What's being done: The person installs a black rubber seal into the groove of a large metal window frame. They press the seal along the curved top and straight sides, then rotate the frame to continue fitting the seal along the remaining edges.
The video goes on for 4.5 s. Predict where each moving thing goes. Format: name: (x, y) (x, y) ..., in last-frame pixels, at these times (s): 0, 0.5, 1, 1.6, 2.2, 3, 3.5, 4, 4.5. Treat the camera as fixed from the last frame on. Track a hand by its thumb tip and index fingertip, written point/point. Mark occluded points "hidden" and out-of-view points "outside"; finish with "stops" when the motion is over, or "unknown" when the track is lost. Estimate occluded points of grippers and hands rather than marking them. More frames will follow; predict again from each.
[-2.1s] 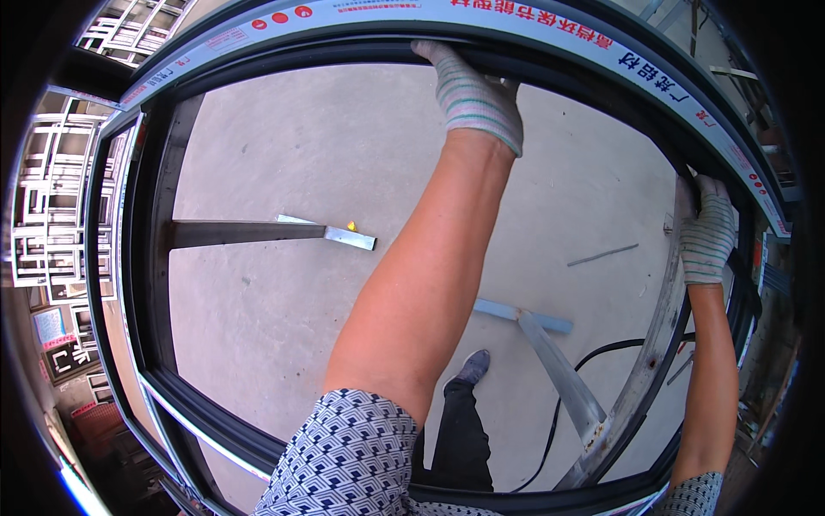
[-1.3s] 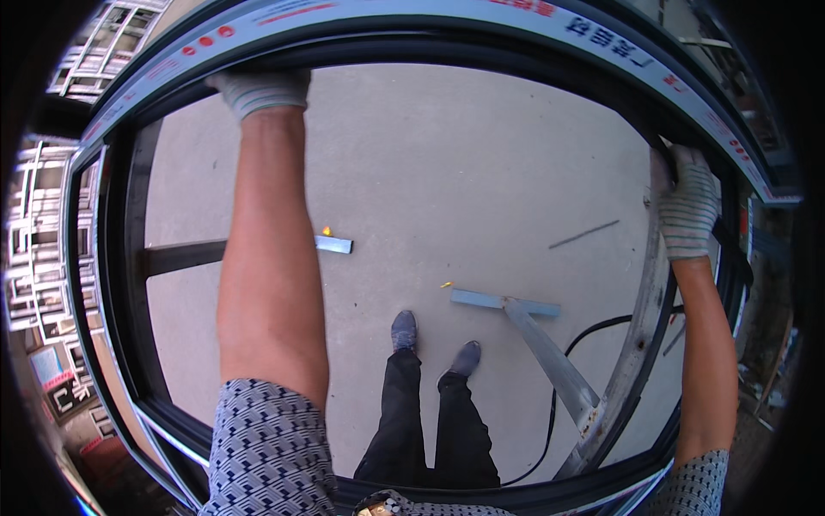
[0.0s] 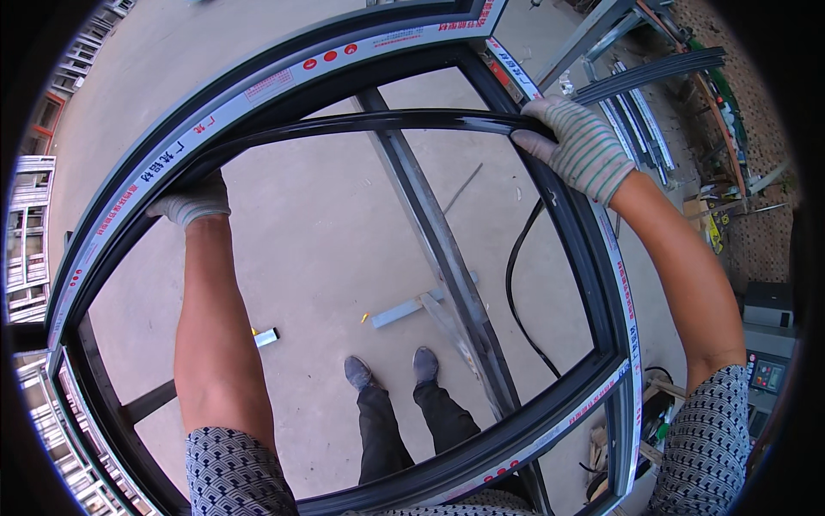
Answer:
black rubber seal strip: (412, 120) (395, 68) (373, 76) (383, 68) (389, 65) (408, 60) (409, 60) (414, 59) (417, 58)
left hand: (134, 214)/(162, 139) (136, 214)/(159, 147) (156, 195)/(183, 141) (195, 171)/(220, 109) (203, 162)/(228, 102) (228, 139)/(256, 96) (238, 133)/(265, 89) (250, 125)/(283, 88) (269, 112)/(301, 78)
right hand: (520, 130)/(527, 117) (496, 75)/(496, 61) (510, 68)/(511, 52) (523, 67)/(522, 52) (517, 67)/(520, 52) (506, 71)/(507, 59) (497, 71)/(500, 61) stops

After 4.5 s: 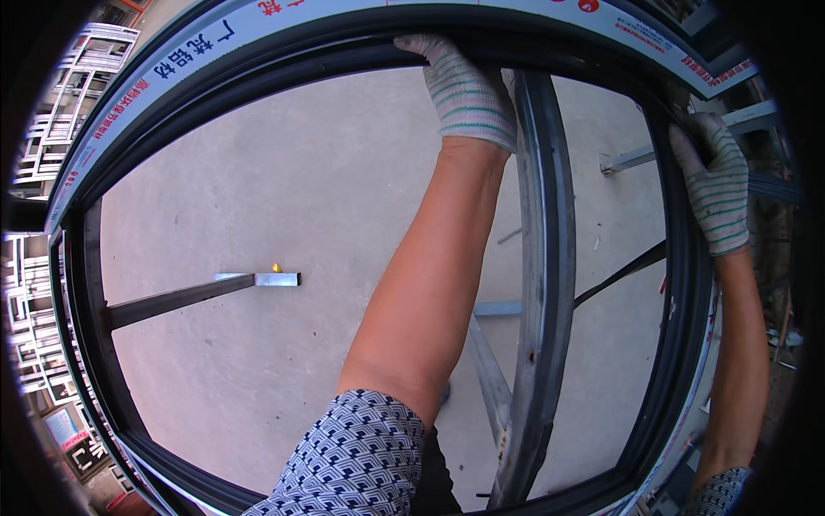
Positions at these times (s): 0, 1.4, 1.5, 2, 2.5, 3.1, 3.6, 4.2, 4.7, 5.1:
black rubber seal strip: (612, 70) (604, 64) (607, 63) (615, 69) (620, 74) (616, 70) (603, 69) (609, 93) (605, 97) (599, 94)
left hand: (397, 39)/(447, 20) (254, 65)/(300, 23) (275, 55)/(323, 17) (474, 36)/(479, 27) (454, 32)/(452, 16) (419, 22)/(451, 26) (432, 19)/(462, 21) (439, 27)/(465, 29) (440, 33)/(461, 33) (387, 39)/(403, 29)
right hand: (676, 133)/(682, 122) (673, 130)/(680, 113) (666, 122)/(674, 105) (667, 120)/(675, 100) (668, 120)/(676, 106) (672, 118)/(678, 102) (671, 120)/(684, 105) (667, 143)/(682, 134) (666, 143)/(676, 130) (664, 140)/(673, 125)

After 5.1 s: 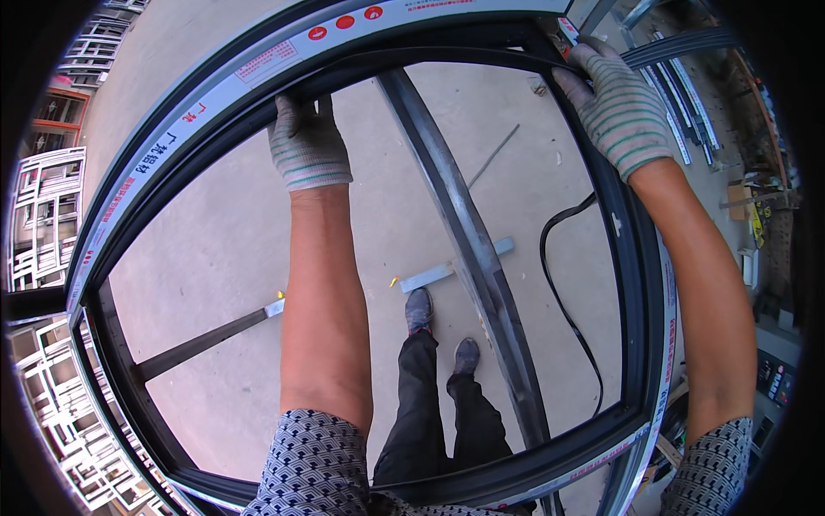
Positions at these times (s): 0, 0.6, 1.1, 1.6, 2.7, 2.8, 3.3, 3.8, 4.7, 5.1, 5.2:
black rubber seal strip: (477, 55) (489, 59) (507, 73) (511, 78) (522, 60) (524, 63) (525, 70) (530, 71) (531, 70) stops
left hand: (276, 91)/(288, 72) (299, 86)/(286, 86) (334, 83)/(328, 82) (349, 94)/(346, 106) (376, 75)/(408, 45) (382, 73)/(408, 39) (379, 60)/(407, 28) (396, 63)/(427, 28) (408, 69)/(441, 34) (413, 63)/(446, 39) (412, 63)/(446, 39)
right hand: (564, 70)/(571, 50) (575, 77)/(577, 55) (589, 98)/(593, 77) (590, 101)/(594, 82) (574, 75)/(576, 58) (573, 75)/(575, 59) (571, 82)/(571, 66) (570, 82)/(569, 65) (570, 80)/(571, 66) (572, 82)/(573, 65) (576, 83)/(583, 63)

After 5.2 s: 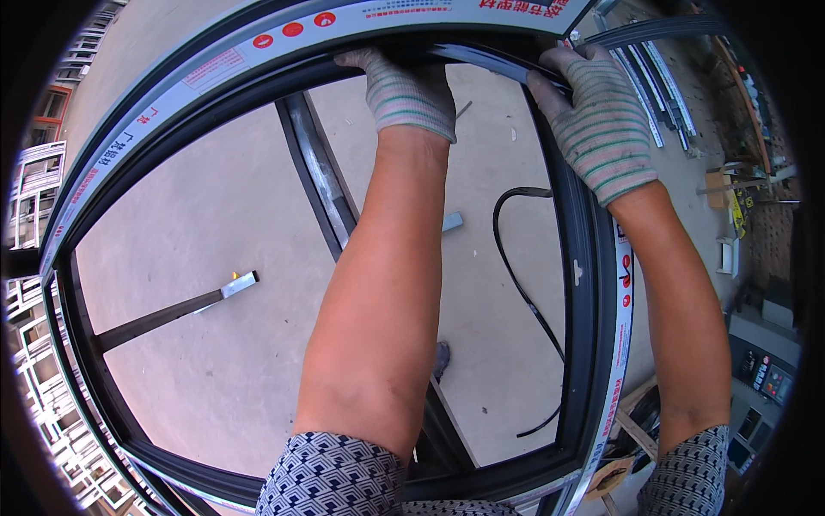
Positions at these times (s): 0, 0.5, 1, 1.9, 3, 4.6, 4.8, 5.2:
black rubber seal strip: (490, 59) (544, 90) (537, 84) (533, 76) (526, 81) (534, 78) (539, 79) (541, 81)
left hand: (335, 55)/(387, 22) (332, 54)/(385, 22) (332, 53)/(387, 18) (353, 47)/(409, 19) (415, 36)/(462, 16) (492, 30)/(506, 46) (504, 40)/(513, 43) (513, 40)/(531, 57)
right hand: (538, 77)/(551, 52) (621, 155)/(620, 156) (567, 152)/(576, 139) (546, 135)/(557, 121) (536, 138)/(548, 116) (541, 125)/(553, 115) stops

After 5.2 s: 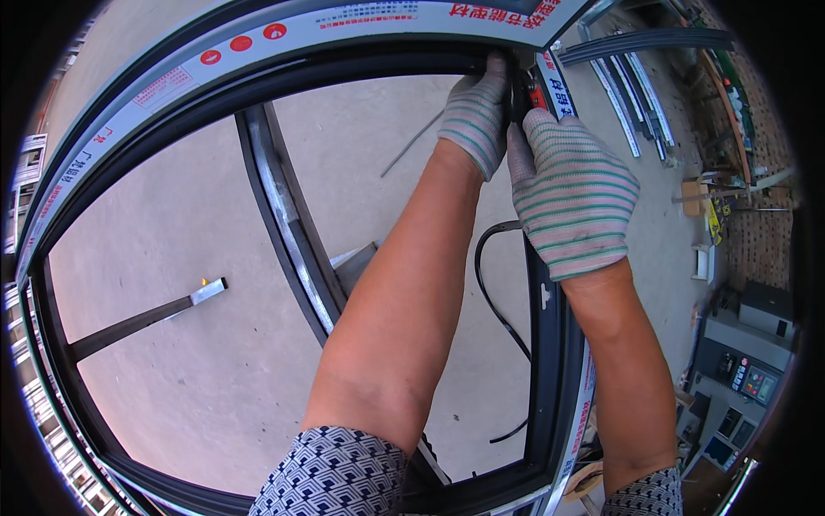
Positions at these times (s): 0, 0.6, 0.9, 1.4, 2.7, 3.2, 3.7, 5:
black rubber seal strip: (518, 93) (510, 89) (507, 90) (502, 85) (496, 89) (496, 92) (493, 92) (540, 135)
left hand: (492, 49)/(510, 68) (481, 47)/(497, 74) (478, 53)/(487, 73) (481, 64)/(469, 88) (471, 51)/(457, 39) (470, 54)/(454, 39) (459, 48)/(446, 39) (528, 80)/(517, 85)
right hand: (521, 137)/(535, 129) (514, 135)/(531, 125) (512, 135)/(530, 128) (511, 142)/(522, 124) (513, 128)/(540, 102) (519, 129)/(557, 98) (532, 128)/(557, 113) (562, 153)/(588, 146)

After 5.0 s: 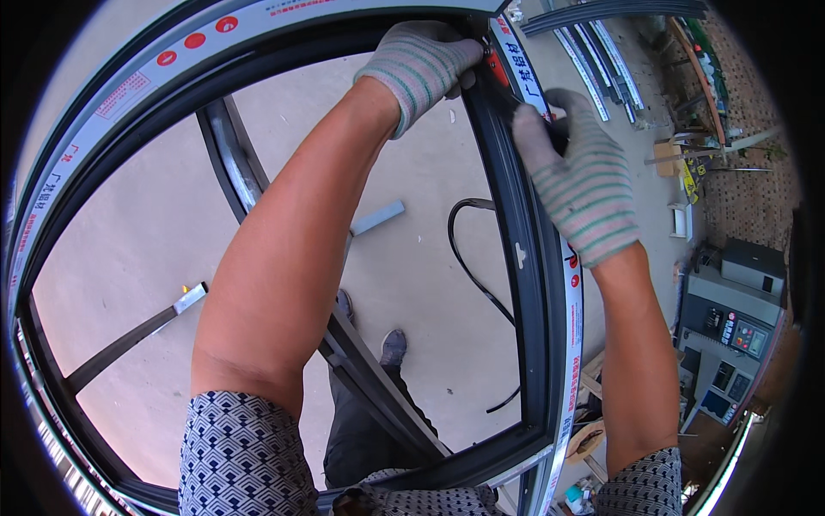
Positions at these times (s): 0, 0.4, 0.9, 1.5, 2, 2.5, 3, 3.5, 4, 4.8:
black rubber seal strip: (503, 101) (526, 174) (511, 176) (513, 168) (519, 166) (514, 159) (519, 142) (519, 135) (557, 220) (550, 229)
left hand: (486, 48)/(476, 54) (481, 45)/(472, 63) (477, 47)/(476, 71) (474, 44)/(477, 67) (475, 43)/(478, 63) (476, 44)/(479, 62) (481, 42)/(488, 61) (479, 42)/(485, 62) (477, 44)/(483, 65) (473, 43)/(477, 63)
right hand: (526, 116)/(552, 108) (545, 229)/(556, 215) (527, 238)/(535, 225) (532, 237)/(529, 216) (529, 221)/(542, 203) (531, 184)/(539, 158) (524, 143)/(562, 95) (510, 143)/(568, 94) (493, 111)/(542, 92) (572, 296)/(586, 279)

